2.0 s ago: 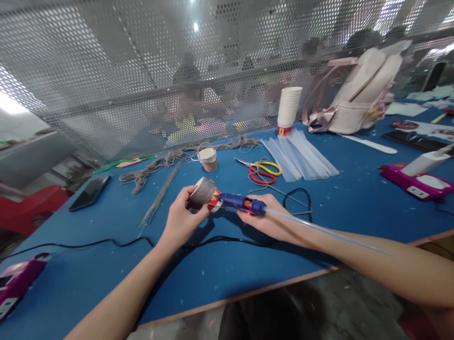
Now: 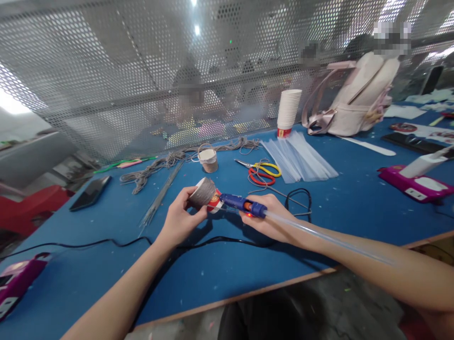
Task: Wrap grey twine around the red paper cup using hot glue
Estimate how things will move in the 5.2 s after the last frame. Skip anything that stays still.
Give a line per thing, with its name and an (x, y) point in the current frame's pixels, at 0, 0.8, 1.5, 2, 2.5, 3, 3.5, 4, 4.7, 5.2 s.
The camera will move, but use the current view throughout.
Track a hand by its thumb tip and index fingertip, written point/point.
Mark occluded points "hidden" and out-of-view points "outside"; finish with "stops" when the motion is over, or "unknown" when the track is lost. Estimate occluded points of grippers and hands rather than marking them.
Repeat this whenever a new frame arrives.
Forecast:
red paper cup wrapped in grey twine: (206, 195) (206, 196) (204, 210) (209, 214) (207, 202) (209, 206) stops
blue hot glue gun: (244, 205) (244, 204) (241, 160) (231, 175) stops
grey twine strand: (282, 193) (282, 193) (253, 216) (254, 220) (280, 195) stops
left hand: (209, 206)/(205, 193) (209, 207)/(205, 193) (198, 219)/(203, 204) (202, 223)/(207, 207) (207, 212)/(208, 197) (215, 215)/(214, 200) (212, 216)/(214, 202) (212, 215)/(210, 206) (213, 215)/(208, 210) (211, 215)/(205, 212)
right hand: (242, 216)/(250, 218) (242, 216)/(248, 220) (252, 166)/(245, 162) (239, 178)/(233, 173) (218, 217)/(220, 208) (219, 212)/(219, 214) (222, 212)/(222, 213) stops

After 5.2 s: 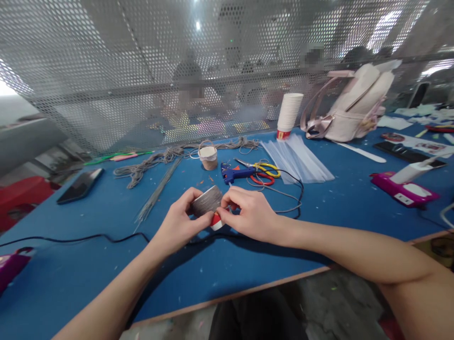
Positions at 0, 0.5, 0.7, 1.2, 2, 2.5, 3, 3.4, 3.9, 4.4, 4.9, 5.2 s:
blue hot glue gun: (235, 174) (235, 174) (235, 174) (235, 174) (235, 174) (235, 174) (230, 172) (233, 159) (254, 191) (251, 215) (249, 219) (248, 222)
grey twine strand: (281, 194) (281, 194) (282, 194) (282, 193) (283, 193) (283, 193) (260, 213) (261, 215) (236, 210) (272, 189) stops
right hand: (221, 209)/(225, 212) (221, 209)/(225, 213) (222, 208)/(224, 213) (221, 207)/(225, 212) (215, 215)/(216, 195) (215, 219)/(211, 188) (242, 174)/(236, 171) (245, 162)/(237, 157) (250, 207)/(249, 208) (247, 224)/(258, 228) (246, 229)/(254, 231) (247, 231)/(251, 232)

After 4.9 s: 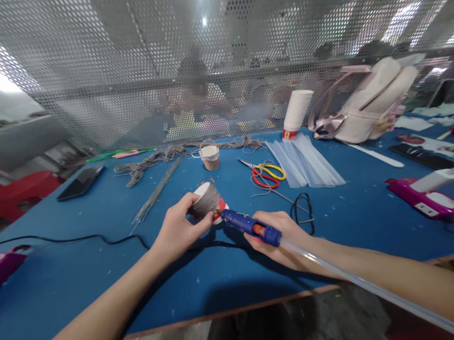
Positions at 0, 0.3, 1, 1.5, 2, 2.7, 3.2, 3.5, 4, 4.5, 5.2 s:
red paper cup wrapped in grey twine: (209, 201) (210, 202) (209, 201) (209, 201) (208, 200) (208, 201) (207, 201) (208, 203) (207, 204) (212, 207) (222, 212)
blue hot glue gun: (251, 227) (250, 230) (251, 228) (248, 231) (253, 222) (255, 217) (257, 215) (258, 210) (263, 183) (253, 195) (264, 191)
grey twine strand: (278, 195) (279, 194) (280, 194) (279, 194) (281, 194) (280, 194) (238, 220) (237, 219) (249, 215) (250, 220) (298, 199)
left hand: (212, 212)/(207, 210) (212, 212)/(206, 210) (212, 210)/(205, 211) (211, 211)/(203, 211) (210, 211)/(203, 210) (207, 215)/(202, 210) (206, 215)/(200, 209) (205, 216)/(200, 210) (203, 216)/(199, 211) (208, 218)/(205, 213) (225, 223)/(220, 221)
right hand: (248, 237)/(256, 240) (248, 240)/(253, 241) (249, 238)/(253, 239) (248, 242)/(252, 242) (248, 233)/(260, 237) (249, 228)/(264, 234) (250, 226)/(265, 231) (252, 221)/(265, 227) (274, 189)/(262, 186) (262, 200)/(249, 196) (233, 223)/(236, 227)

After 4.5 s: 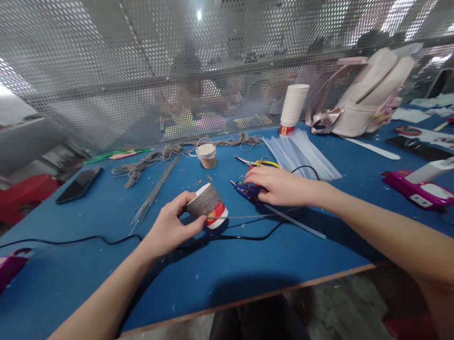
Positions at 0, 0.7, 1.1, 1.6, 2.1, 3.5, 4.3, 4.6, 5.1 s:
red paper cup wrapped in grey twine: (209, 205) (219, 210) (220, 211) (217, 212) (217, 212) (216, 213) (216, 211) (220, 213) (219, 206)
grey twine strand: (247, 217) (293, 195) stops
left hand: (205, 216)/(201, 211) (222, 220)/(217, 219) (218, 219)/(218, 219) (222, 223)/(215, 222) (223, 223)/(214, 223) (218, 224)/(213, 225) (210, 218)/(204, 223) (214, 222)/(210, 221) (216, 221)/(215, 207)
right hand: (259, 196)/(246, 193) (229, 220)/(233, 224) (231, 215)/(233, 223) (232, 215)/(232, 221) (232, 215)/(234, 222) (232, 215)/(234, 219) (226, 221)/(231, 204) (222, 240)/(223, 194) (225, 227)/(226, 197)

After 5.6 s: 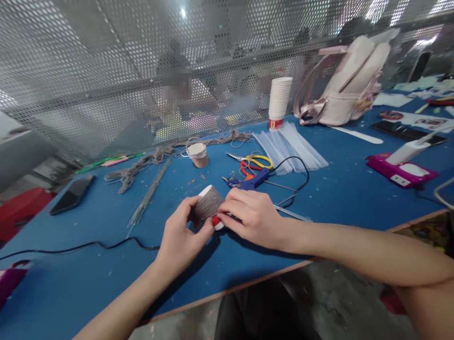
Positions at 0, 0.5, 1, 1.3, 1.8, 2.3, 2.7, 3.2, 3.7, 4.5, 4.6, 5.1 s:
red paper cup wrapped in grey twine: (209, 206) (210, 209) (207, 201) (199, 197) (176, 187) (160, 182) (165, 209) (184, 203) (188, 199) stops
blue hot glue gun: (248, 182) (248, 182) (248, 182) (248, 182) (248, 182) (248, 182) (248, 182) (241, 154) (232, 202) (227, 211) stops
grey twine strand: (280, 186) (280, 186) (214, 223) (223, 209) (233, 205) (222, 259) (248, 251) (249, 251) (236, 249) (223, 245) stops
left hand: (210, 216)/(207, 203) (215, 219)/(211, 208) (205, 213)/(199, 206) (198, 208)/(189, 201) (180, 198)/(159, 196) (165, 197)/(143, 186) (163, 227)/(145, 216) (182, 215)/(174, 205) (189, 206)/(181, 201) (190, 209)/(183, 203) stops
right hand: (220, 213)/(222, 216) (221, 211)/(225, 215) (221, 235)/(218, 236) (238, 236)/(226, 229) (279, 215)/(270, 218) outside/(281, 326) (261, 182)/(251, 183) (240, 173)/(234, 170) (224, 218)/(231, 219) (219, 224)/(230, 225) stops

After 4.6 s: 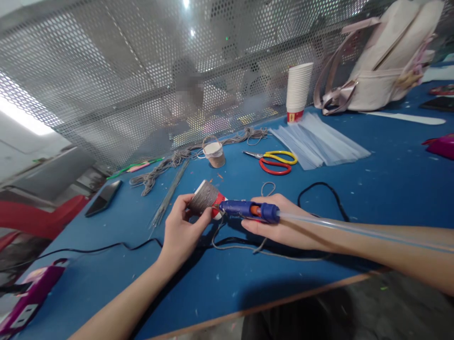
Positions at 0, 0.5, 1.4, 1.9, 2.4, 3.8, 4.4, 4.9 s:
blue hot glue gun: (250, 210) (249, 213) (247, 220) (250, 213) (250, 217) (255, 206) (251, 220) (256, 203)
left hand: (210, 208)/(203, 201) (211, 208)/(202, 202) (211, 209)/(202, 203) (210, 210)/(202, 205) (209, 211)/(201, 207) (208, 215)/(197, 207) stops
right hand: (244, 225)/(256, 227) (245, 226)/(256, 228) (247, 232)/(259, 231) (247, 227)/(262, 229) (247, 228)/(262, 230) (249, 218)/(268, 224) (246, 233)/(263, 236) (249, 216)/(267, 223)

